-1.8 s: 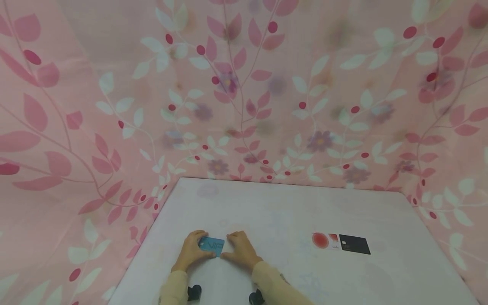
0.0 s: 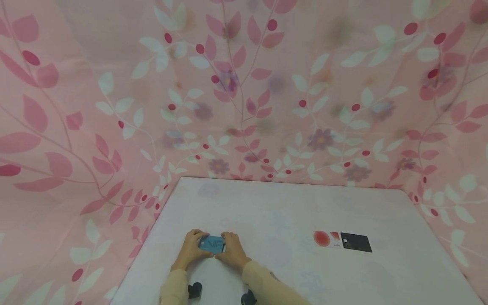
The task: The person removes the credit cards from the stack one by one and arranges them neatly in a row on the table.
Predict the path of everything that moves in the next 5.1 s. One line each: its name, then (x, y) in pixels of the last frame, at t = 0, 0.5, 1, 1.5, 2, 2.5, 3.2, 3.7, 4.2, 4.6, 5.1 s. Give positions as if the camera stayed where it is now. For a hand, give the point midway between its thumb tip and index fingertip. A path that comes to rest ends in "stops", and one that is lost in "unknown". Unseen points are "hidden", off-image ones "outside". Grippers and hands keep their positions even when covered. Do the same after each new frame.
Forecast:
light blue VIP card: (212, 244) (213, 244) (216, 242) (223, 241) (229, 239) (237, 235) (247, 234) (254, 231) (263, 230) (269, 230) (276, 231)
left hand: (209, 247) (209, 248) (210, 245) (214, 244) (220, 241) (228, 237) (238, 235) (246, 233) (254, 231) (261, 231) (268, 232)
right hand: (216, 248) (217, 248) (222, 246) (230, 244) (236, 241) (246, 238) (255, 236) (262, 234) (270, 234) (276, 234) (284, 235)

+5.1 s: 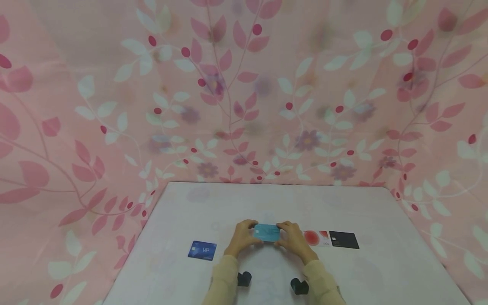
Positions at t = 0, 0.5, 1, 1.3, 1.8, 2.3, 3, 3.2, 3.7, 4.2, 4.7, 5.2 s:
light blue VIP card: (267, 232) (271, 233) (274, 235) (275, 235) (278, 235) (281, 236) (284, 236) (284, 236) (286, 236) (289, 236) stops
left hand: (259, 234) (264, 235) (267, 237) (268, 237) (270, 238) (274, 237) (277, 238) (278, 238) (279, 238) (282, 238) stops
right hand: (274, 236) (278, 236) (282, 239) (283, 239) (286, 239) (289, 239) (292, 239) (293, 239) (294, 239) (298, 239) stops

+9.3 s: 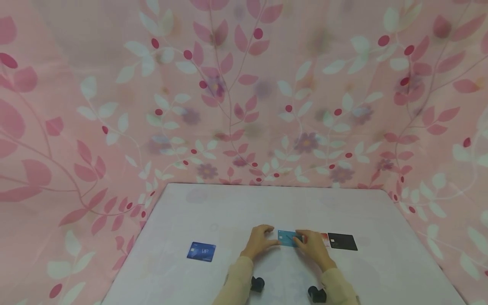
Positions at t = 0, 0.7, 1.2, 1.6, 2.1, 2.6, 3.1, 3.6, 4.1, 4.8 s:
left hand: (276, 237) (263, 239) (255, 238) (245, 239) (234, 239) (217, 243) (205, 246) (199, 248) (196, 250) (197, 254)
right hand: (294, 236) (282, 240) (271, 242) (262, 243) (252, 243) (243, 245) (230, 246) (220, 249) (214, 252) (206, 257)

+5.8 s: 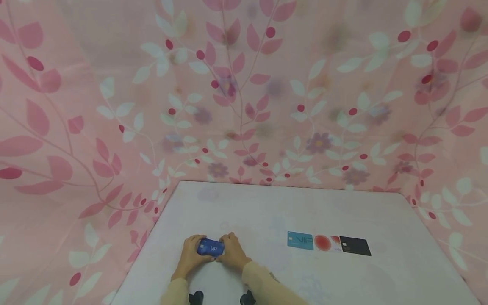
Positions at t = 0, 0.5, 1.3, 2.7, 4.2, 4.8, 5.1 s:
dark blue VIP card: (210, 247) (211, 248) (211, 246) (226, 239) (245, 232) (251, 232) (255, 232)
left hand: (207, 249) (207, 248) (207, 248) (220, 242) (239, 234) (244, 234) (248, 234)
right hand: (216, 253) (216, 253) (216, 249) (234, 242) (252, 235) (258, 234) (261, 235)

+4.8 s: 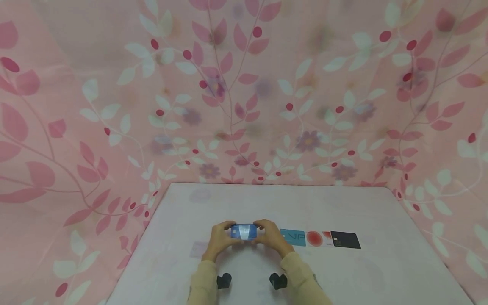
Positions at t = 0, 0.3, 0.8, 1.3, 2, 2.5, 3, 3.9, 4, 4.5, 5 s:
dark blue VIP card: (244, 231) (248, 232) (254, 232) (259, 232) (265, 233) stops
left hand: (238, 234) (241, 233) (248, 234) (254, 234) (259, 234) (261, 235) stops
right hand: (251, 234) (254, 234) (261, 235) (266, 235) (272, 235) (273, 237) stops

